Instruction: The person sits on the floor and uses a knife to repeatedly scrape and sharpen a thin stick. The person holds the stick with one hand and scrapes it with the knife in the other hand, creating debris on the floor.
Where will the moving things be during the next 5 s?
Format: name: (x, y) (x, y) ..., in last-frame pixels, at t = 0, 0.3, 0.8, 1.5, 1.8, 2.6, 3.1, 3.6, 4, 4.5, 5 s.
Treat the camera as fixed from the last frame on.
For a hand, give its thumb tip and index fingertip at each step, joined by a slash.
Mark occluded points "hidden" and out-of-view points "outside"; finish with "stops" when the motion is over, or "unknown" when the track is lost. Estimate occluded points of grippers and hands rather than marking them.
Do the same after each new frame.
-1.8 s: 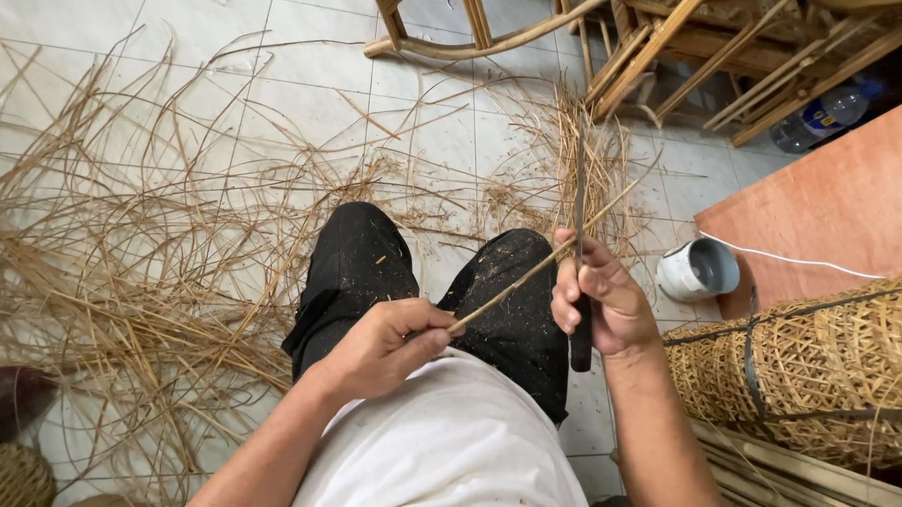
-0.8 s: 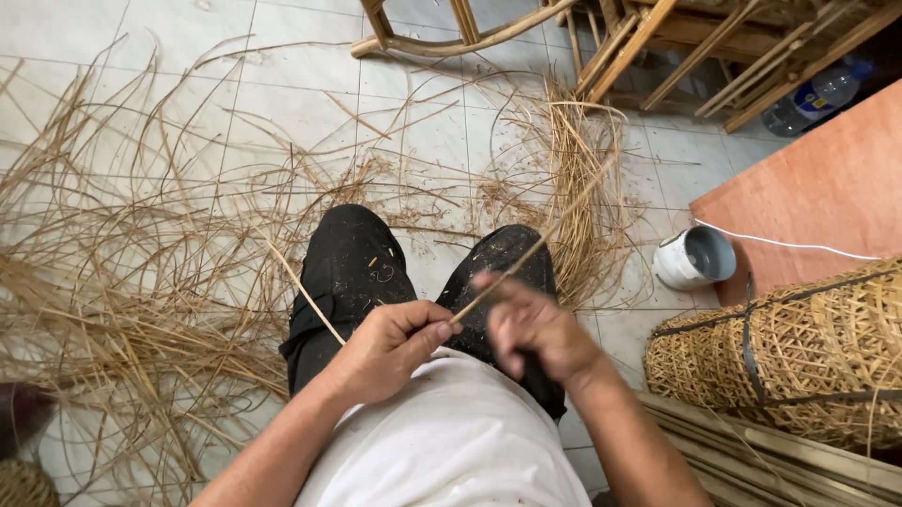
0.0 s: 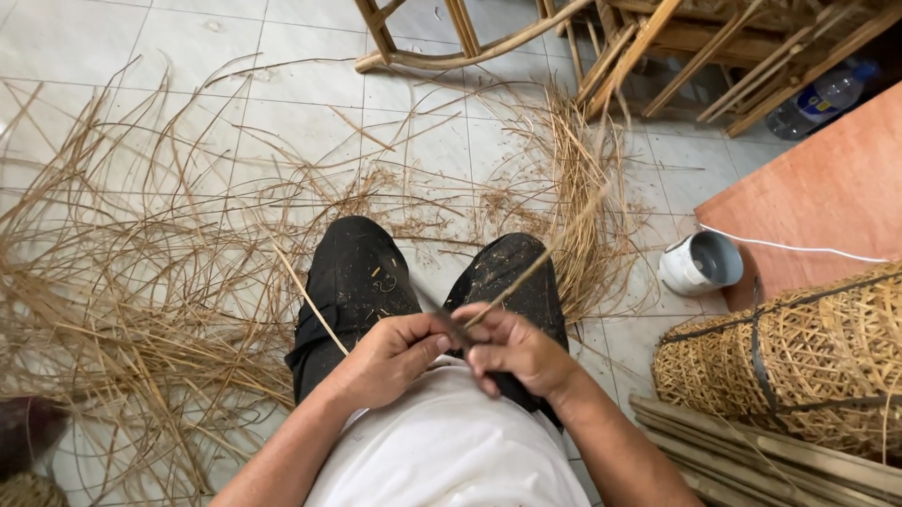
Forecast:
black-handled knife: (471, 346) (480, 335) (536, 289) (497, 327) (466, 340) (505, 317) (525, 286) (544, 264) (511, 304) (511, 303) (468, 337)
long thin rattan strip: (479, 315) (471, 314) (471, 306) (477, 303) (473, 312) (465, 313) (455, 310) (451, 303) (452, 312) (449, 318) (452, 322)
left hand: (454, 335)/(470, 340) (448, 334)/(462, 341) (444, 334)/(442, 332) (445, 325)/(457, 334) (457, 323)/(468, 336) (454, 326)/(466, 327) (434, 333)/(450, 338) (422, 320)/(430, 325) (436, 328)/(445, 343) (431, 334)/(441, 354) (439, 335)/(448, 350)
right hand: (472, 360)/(450, 317) (475, 348)/(454, 304) (528, 292)/(514, 250) (492, 332)/(468, 285) (469, 354)/(442, 301) (501, 326)/(477, 284) (509, 301)/(491, 257) (543, 285)/(523, 240) (500, 311)/(474, 264) (503, 309)/(478, 266) (474, 354)/(443, 307)

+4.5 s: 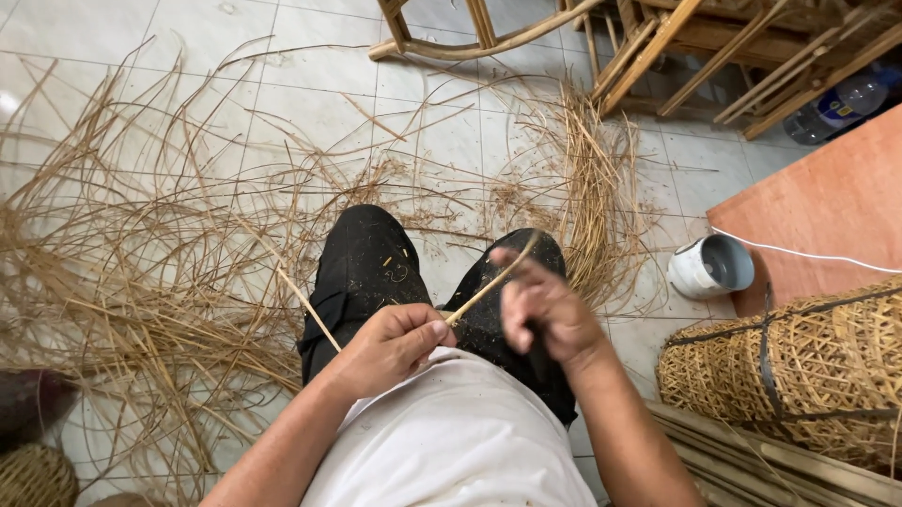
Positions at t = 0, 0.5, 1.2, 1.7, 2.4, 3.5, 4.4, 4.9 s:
black-handled knife: (524, 299) (479, 331) (530, 286) (527, 305) (468, 330) (459, 332) (461, 311) (459, 313)
left hand: (442, 327)/(451, 347) (450, 328)/(458, 343) (442, 321)/(439, 325) (444, 319)/(443, 319) (434, 328)/(444, 344) (460, 318)/(472, 338) (469, 313)/(467, 332) (473, 314)/(479, 324)
right hand: (516, 304)/(492, 261) (484, 348)/(455, 300) (540, 322)/(500, 272) (521, 307)/(497, 267) (483, 357)/(456, 297) (470, 356)/(443, 300) (473, 343)/(462, 284) (469, 340)/(460, 280)

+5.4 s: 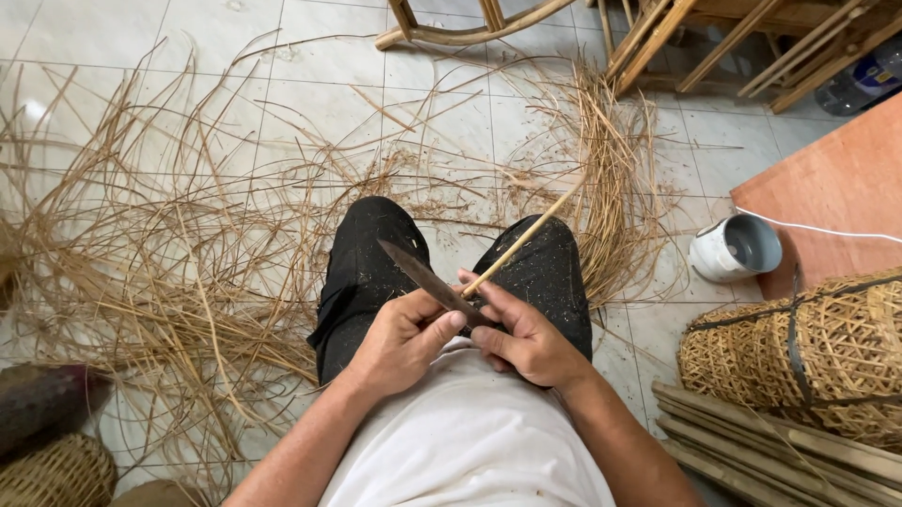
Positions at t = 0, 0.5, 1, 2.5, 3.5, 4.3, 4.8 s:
black-handled knife: (459, 306) (462, 301) (510, 276) (582, 247) (538, 296) (479, 326) (574, 245)
left hand: (469, 308)/(479, 312) (470, 303)/(478, 290) (447, 297)/(458, 290) (441, 314)/(451, 315) (452, 310)/(456, 306) (454, 323)/(460, 335) (452, 321)/(448, 337)
right hand: (473, 333)/(459, 274) (473, 331)/(462, 271) (511, 290)/(492, 246) (587, 283)/(556, 231) (528, 296)/(500, 257) (491, 348)/(462, 292) (573, 265)/(563, 216)

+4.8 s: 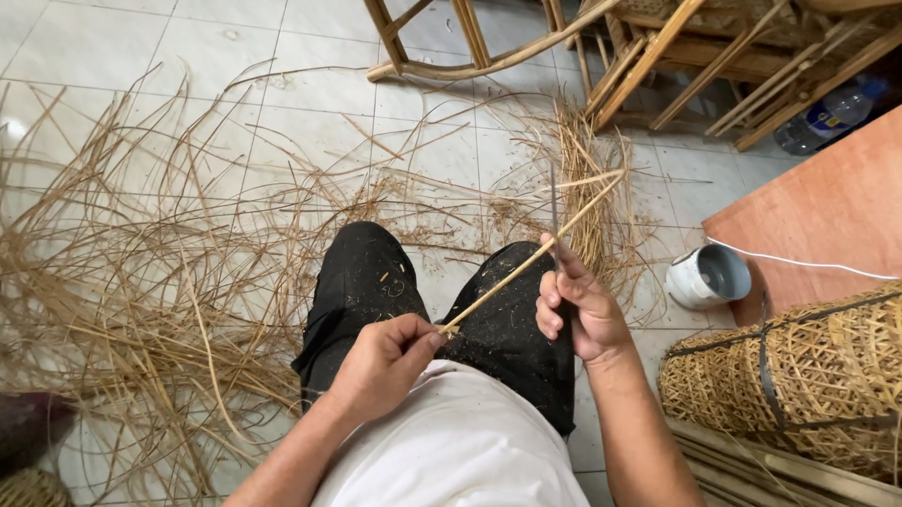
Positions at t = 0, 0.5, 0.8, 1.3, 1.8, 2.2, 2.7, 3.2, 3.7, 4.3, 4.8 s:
black-handled knife: (558, 265) (460, 343) (513, 320) (464, 342) (557, 264) (531, 303) (519, 308) (452, 329) (450, 328) (451, 321) (447, 320)
long thin rattan strip: (468, 311) (470, 315) (471, 305) (479, 308) (482, 293) (476, 289) (469, 300) stops
left hand: (441, 337)/(437, 353) (449, 332)/(439, 336) (443, 328)/(447, 331) (449, 331)/(458, 340) (427, 338)/(437, 349) (436, 332)/(445, 339) (439, 328)/(443, 328) (472, 340)/(484, 344) (455, 331)/(460, 344) (448, 329)/(453, 343) (447, 327)/(450, 340)
right hand: (558, 284)/(547, 237) (473, 365)/(449, 313) (504, 323)/(478, 277) (473, 358)/(440, 311) (556, 279)/(544, 230) (519, 312)/(502, 265) (507, 312)/(488, 267) (463, 350)/(454, 286) (461, 354)/(461, 288) (463, 345)/(462, 280) (462, 345)/(451, 292)

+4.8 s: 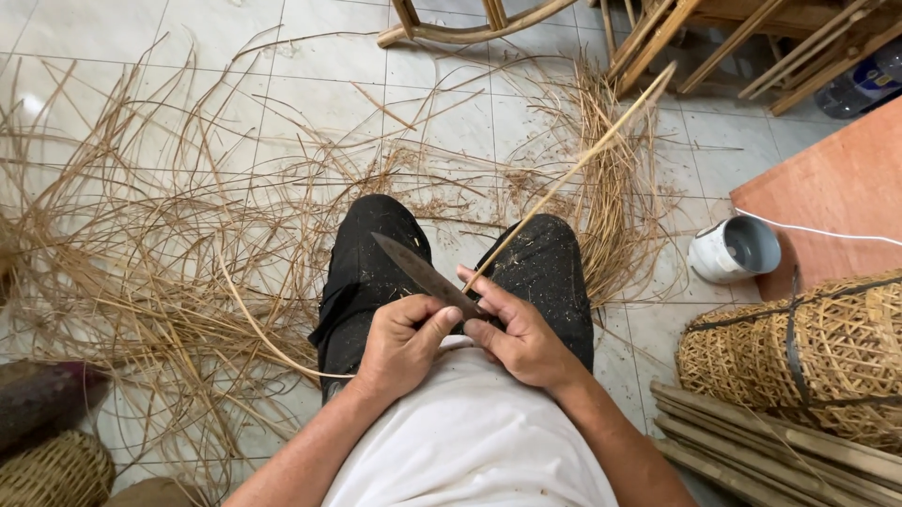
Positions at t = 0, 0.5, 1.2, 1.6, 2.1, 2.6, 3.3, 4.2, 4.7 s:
black-handled knife: (457, 299) (524, 299) (523, 290) (465, 319) (549, 252) (468, 322) (519, 308) (541, 288) (468, 292)
long thin rattan strip: (478, 275) (479, 281) (478, 268) (487, 278) (499, 274) (515, 268) (521, 251) (503, 249) (523, 245)
left hand: (456, 307)/(459, 319) (449, 311)/(459, 312) (442, 308)/(455, 308) (461, 311)/(470, 319) (433, 317)/(445, 304) (461, 311)/(472, 315) (438, 317)/(447, 330) (433, 308)/(439, 306) (458, 290)/(448, 290)
right hand: (472, 325)/(461, 270) (507, 298)/(481, 254) (511, 291)/(485, 243) (480, 341)/(449, 292) (552, 267)/(527, 239) (482, 343)/(454, 306) (502, 316)/(478, 283) (533, 288)/(494, 251) (483, 317)/(456, 266)

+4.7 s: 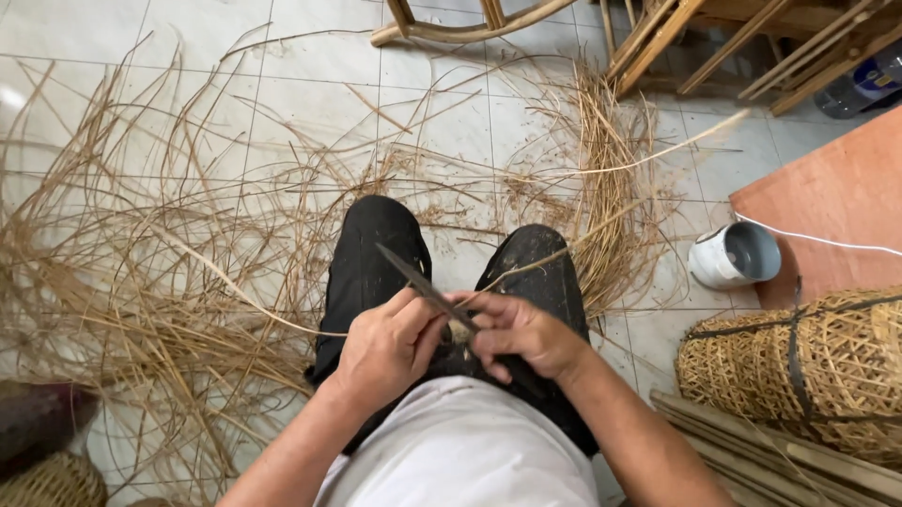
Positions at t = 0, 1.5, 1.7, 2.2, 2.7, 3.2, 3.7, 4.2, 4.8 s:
black-handled knife: (462, 318) (559, 141) (558, 155) (549, 190) (528, 239) (482, 311) (560, 266) (490, 308) (504, 282)
long thin rattan strip: (512, 273) (543, 139) (535, 151) (534, 193) (549, 198) (565, 228) (553, 222) (566, 242) (563, 237)
left hand: (453, 315)/(444, 316) (358, 222)/(352, 231) (334, 238)/(319, 251) (272, 317)/(281, 278) (459, 305)/(465, 313) (467, 302)/(477, 313) (464, 299)/(464, 299) (480, 305)/(477, 321) (461, 306)/(467, 324)
right hand: (477, 341)/(451, 294) (560, 152)/(542, 127) (556, 161)/(540, 137) (549, 207)/(532, 178) (527, 248)/(508, 217) (491, 326)/(461, 279) (555, 268)/(535, 224) (500, 322)/(467, 281) (518, 296)/(491, 256)

